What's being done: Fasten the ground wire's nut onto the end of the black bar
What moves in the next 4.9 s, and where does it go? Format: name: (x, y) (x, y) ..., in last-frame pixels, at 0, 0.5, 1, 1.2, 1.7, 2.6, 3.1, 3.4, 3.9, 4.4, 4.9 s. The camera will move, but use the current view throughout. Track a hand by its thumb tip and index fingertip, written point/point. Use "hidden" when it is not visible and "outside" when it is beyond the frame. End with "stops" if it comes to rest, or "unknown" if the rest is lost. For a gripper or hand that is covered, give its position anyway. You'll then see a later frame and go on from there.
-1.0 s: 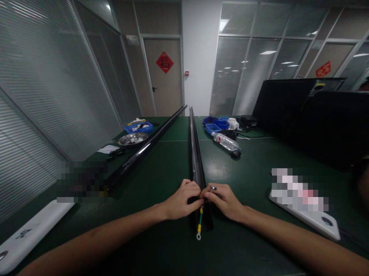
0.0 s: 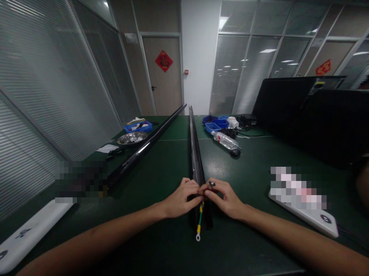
right hand: (206, 193)/(199, 194) (206, 193)/(199, 197) (206, 194)/(199, 196) (205, 194)/(199, 197) (206, 194)/(200, 198) (205, 194)/(201, 197) (204, 193)/(201, 197) (204, 195)/(202, 199) stops

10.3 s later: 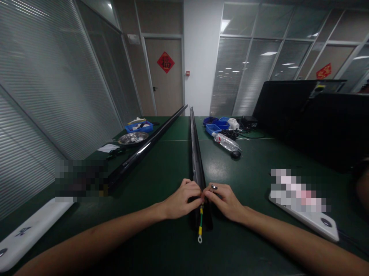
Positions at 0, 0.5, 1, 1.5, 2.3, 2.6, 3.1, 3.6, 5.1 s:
small metal wrench: (214, 187) (213, 187) (205, 154) (201, 148) (218, 172) (215, 181) (210, 185) stops
left hand: (205, 200)/(204, 205) (204, 200)/(203, 205) (201, 191)/(208, 181) (204, 201)/(213, 195) (195, 185)/(200, 187) (201, 198)/(204, 196) (202, 201)/(200, 203) stops
right hand: (206, 193)/(205, 201) (205, 194)/(204, 201) (205, 149)/(201, 155) (197, 149)/(199, 156) (211, 173)/(206, 181) (208, 186)/(207, 196) (204, 190)/(202, 200) (203, 192)/(202, 201) (204, 191)/(205, 201)

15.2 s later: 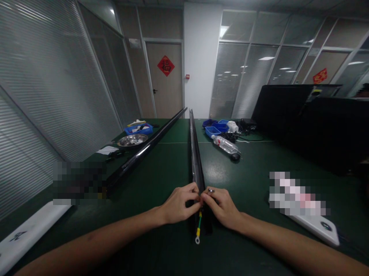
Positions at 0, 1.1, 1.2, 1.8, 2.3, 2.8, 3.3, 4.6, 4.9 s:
left hand: (202, 204)/(201, 208) (202, 203)/(199, 212) (203, 202)/(201, 211) (204, 203)/(203, 207) (204, 202)/(196, 214) stops
right hand: (204, 196)/(203, 206) (208, 195)/(200, 195) (209, 191)/(201, 191) (209, 195)/(203, 192) (209, 198)/(203, 193) (208, 199)/(204, 196) stops

